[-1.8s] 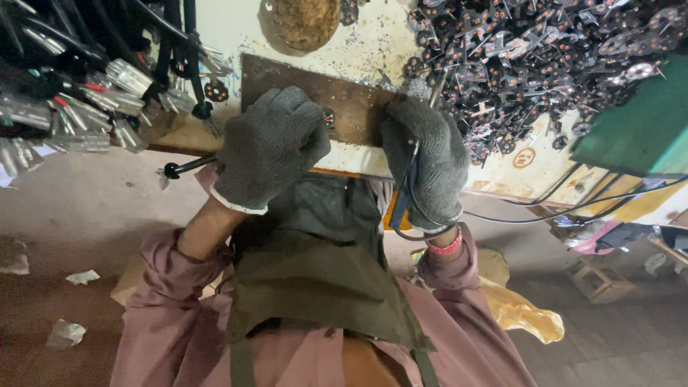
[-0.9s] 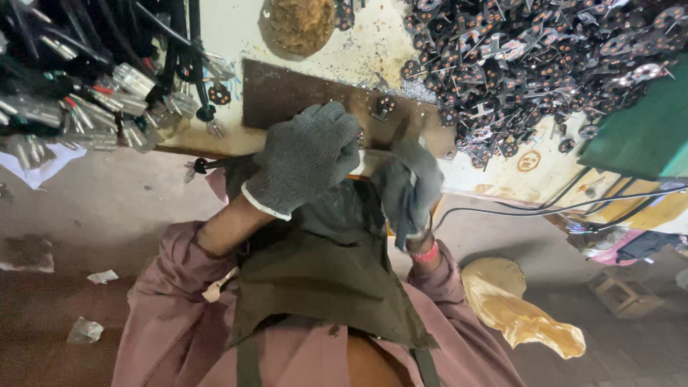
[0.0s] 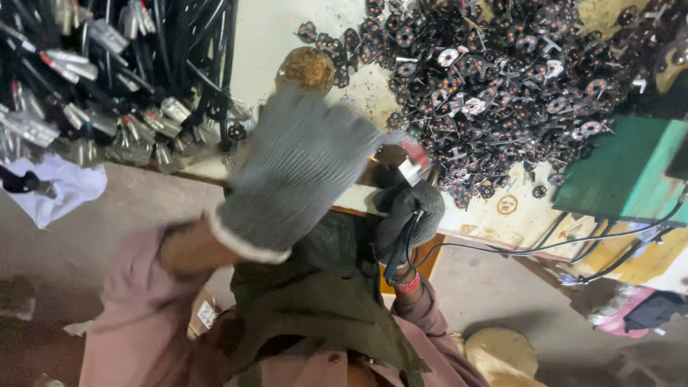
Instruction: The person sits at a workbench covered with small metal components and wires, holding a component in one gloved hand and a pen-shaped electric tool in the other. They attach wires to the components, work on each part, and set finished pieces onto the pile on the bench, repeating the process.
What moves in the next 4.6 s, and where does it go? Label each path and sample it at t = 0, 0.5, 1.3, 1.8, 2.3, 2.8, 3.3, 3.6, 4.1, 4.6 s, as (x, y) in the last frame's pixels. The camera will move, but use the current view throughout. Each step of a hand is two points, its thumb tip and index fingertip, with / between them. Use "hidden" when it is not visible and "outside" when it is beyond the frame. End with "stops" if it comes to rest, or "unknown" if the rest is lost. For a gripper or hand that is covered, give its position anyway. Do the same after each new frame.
soldering iron with blue handle: (411, 228) (394, 218) (417, 220) (382, 225) (391, 214) (395, 223) (393, 215) (382, 221) (392, 208) (402, 216)
black cable with colored wires: hidden hidden (177, 158) (288, 208) (288, 203) (287, 202) (286, 207) (280, 202) (285, 205) (293, 210)
left hand: (380, 139)/(362, 140) (200, 51)/(193, 22) (82, 129)/(75, 78) (329, 208)/(331, 201) (319, 196)/(320, 183) (319, 189)/(316, 175) (327, 200)/(323, 189) (316, 191)/(319, 183) (324, 200)/(325, 191) (336, 206)/(336, 201)
right hand: (412, 197)/(419, 193) (390, 186)/(393, 179) (400, 212)/(425, 184) (366, 193)/(376, 192) (346, 201)/(383, 179) (351, 200)/(390, 188) (347, 212)/(369, 187) (372, 205)/(376, 189) (347, 221)/(382, 187) (359, 203)/(393, 191)

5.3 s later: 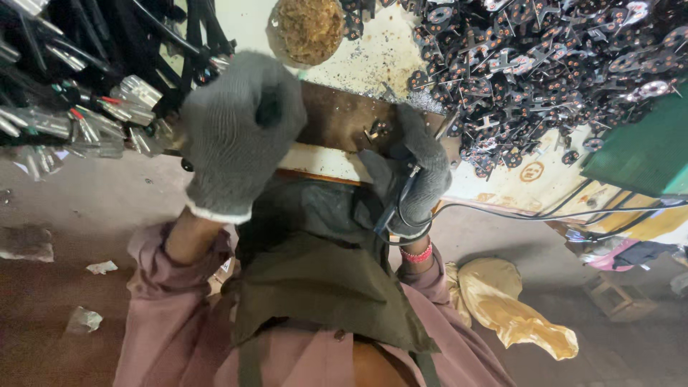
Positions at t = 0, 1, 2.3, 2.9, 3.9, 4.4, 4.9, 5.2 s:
soldering iron with blue handle: (409, 181) (389, 198) (393, 195) (392, 191) (417, 195) (420, 193) (386, 163) (391, 181)
black cable with colored wires: (231, 134) (271, 158) (273, 159) (272, 158) (256, 152) (275, 159) (276, 157) (290, 160)
round black component with metal bracket: (376, 129) (351, 126) (357, 129) (357, 129) (329, 126) (359, 140) stops
left hand: (297, 74)/(292, 78) (343, 140)/(335, 138) (347, 147)/(347, 139) (351, 142)/(347, 136) (327, 135)/(321, 131) (355, 150)/(344, 150) (357, 150)/(346, 145) (340, 148)/(336, 143)
right hand: (365, 151)/(405, 138) (371, 182)/(379, 168) (373, 182)/(385, 166) (374, 177)/(384, 166) (392, 178)/(402, 159) (406, 182)/(401, 171) (399, 143)/(396, 129) (362, 168)/(381, 142)

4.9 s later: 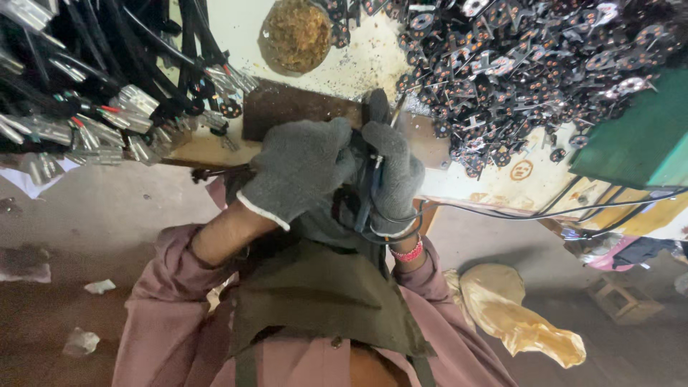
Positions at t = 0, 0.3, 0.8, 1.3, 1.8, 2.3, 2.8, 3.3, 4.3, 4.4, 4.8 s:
soldering iron with blue handle: (376, 167) (382, 184) (388, 206) (408, 184) (405, 187) (380, 188) (382, 188) (385, 183) (374, 212) stops
black cable with colored wires: (269, 164) (282, 167) (280, 178) (288, 179) (219, 101) (289, 184) (284, 176) (277, 168) (270, 168) stops
round black component with metal bracket: (346, 144) (344, 143) (335, 133) (336, 131) (339, 139) (343, 146) stops
left hand: (348, 155)/(336, 150) (331, 153)/(326, 149) (329, 167)/(329, 160) (338, 168)/(340, 165) (261, 23)/(264, 30) (338, 183)/(338, 168) (333, 159)/(329, 149) (341, 153)/(332, 146) (339, 163)/(339, 143) (337, 161)/(337, 144) (339, 155)/(337, 145)
right hand: (388, 147)/(385, 134) (354, 172)/(371, 147) (357, 172)/(365, 177) (360, 169)/(396, 150) (378, 158)/(398, 154) (353, 168)/(369, 145) (348, 165)/(373, 145) (346, 160)/(370, 141) (354, 206)/(361, 186) (353, 204)/(361, 185) (357, 195)/(367, 181)

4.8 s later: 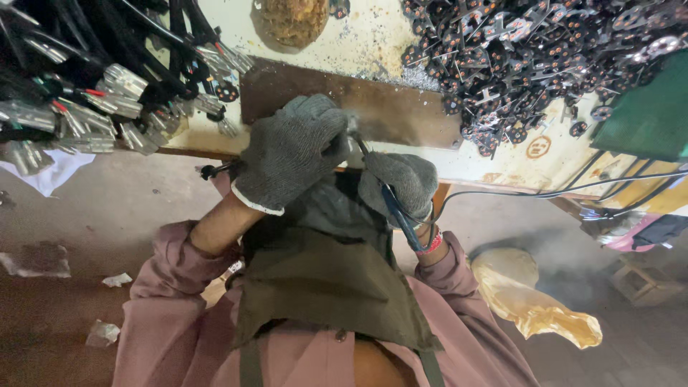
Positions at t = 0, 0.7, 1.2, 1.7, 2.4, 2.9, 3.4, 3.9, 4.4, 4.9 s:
soldering iron with blue handle: (387, 193) (390, 190) (393, 182) (420, 173) (418, 168) (428, 146) (448, 152) (422, 178) (435, 162) (426, 163)
black cable with colored wires: (269, 154) (269, 151) (268, 150) (270, 152) (255, 147) (256, 148) (261, 154) (283, 157) (308, 151) (223, 27)
round black component with metal bracket: (350, 125) (350, 122) (349, 121) (352, 123) (326, 115) (332, 114) (337, 118) (369, 132) (395, 154) hidden
round black component with metal bracket: hidden hidden hidden hidden (386, 113) (389, 104) (391, 95) stops
left hand: (343, 136)/(340, 125) (343, 138)/(343, 120) (341, 134)/(341, 125) (342, 131)/(337, 127) (318, 117)/(317, 118) (321, 121)/(317, 120) (324, 129)/(323, 119) (362, 143)/(355, 135) (326, 144)/(318, 130) outside
right hand: (364, 179)/(373, 163) (365, 178)/(376, 167) (366, 175)/(376, 156) (410, 163)/(400, 144) (390, 123)/(407, 113) (399, 114)/(416, 101) (416, 133)/(432, 111) (410, 148)/(414, 140) (416, 126)/(442, 113) (407, 131)/(423, 124)

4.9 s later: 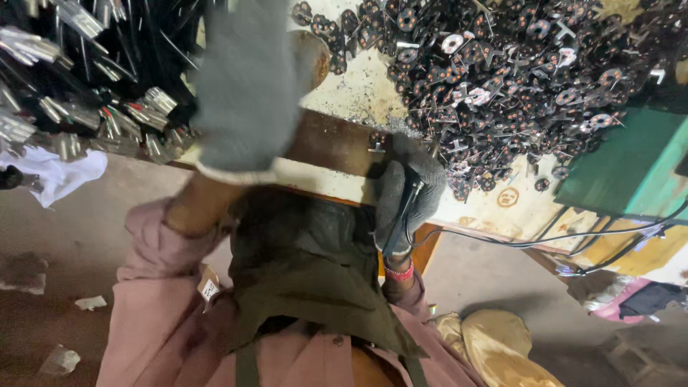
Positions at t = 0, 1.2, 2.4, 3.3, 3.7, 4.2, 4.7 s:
soldering iron with blue handle: (409, 204) (377, 210) (392, 211) (391, 205) (409, 211) (403, 190) (383, 227)
black cable with colored wires: hidden (265, 188) (284, 188) (282, 191) (253, 161) (252, 163) (270, 171)
round black component with metal bracket: (377, 141) (377, 141) (377, 141) (377, 141) (377, 141) (369, 149) (343, 145)
left hand: (309, 56)/(271, 28) (308, 196)/(314, 181) (321, 182)/(322, 167) (327, 188)/(326, 184) (308, 143)/(300, 141) (302, 149)/(299, 141) (334, 163)/(331, 157)
right hand: (394, 175)/(408, 170) (333, 191)/(362, 175) (339, 193)/(350, 182) (350, 192)/(373, 176) (376, 168)/(405, 167) (375, 164)/(392, 155) (369, 214)/(374, 201)

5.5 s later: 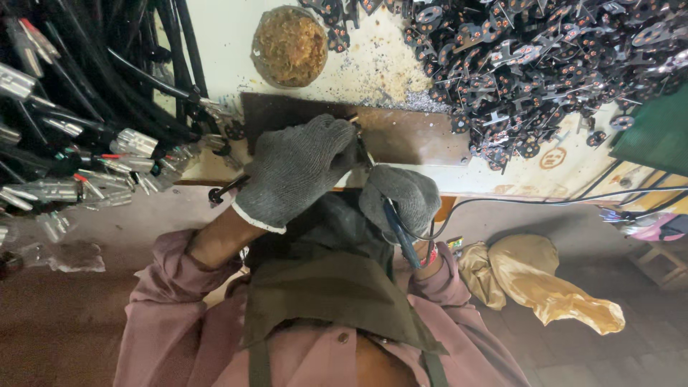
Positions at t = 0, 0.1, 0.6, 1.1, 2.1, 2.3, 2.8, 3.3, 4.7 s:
soldering iron with blue handle: (388, 206) (389, 203) (394, 197) (392, 202) (387, 203) (389, 202) (421, 191) (403, 186) (399, 194)
round black component with metal bracket: (354, 125) (355, 125) (357, 128) (357, 129) (358, 129) (353, 131) (342, 138) (343, 140) (344, 128)
left hand: (349, 148)/(344, 139) (349, 146)/(345, 135) (352, 144)/(350, 128) (352, 158)/(348, 126) (350, 150)/(345, 134) (352, 154)/(349, 130) (334, 148)/(327, 147) (339, 153)/(330, 146) (342, 157)/(316, 150)
right hand: (387, 195)/(393, 172) (388, 196)/(393, 174) (384, 195)/(390, 174) (369, 189)/(381, 178) (364, 186)/(379, 177) (372, 180)/(379, 174) (396, 191)/(410, 165) (396, 184)/(401, 164) (391, 181)/(392, 158)

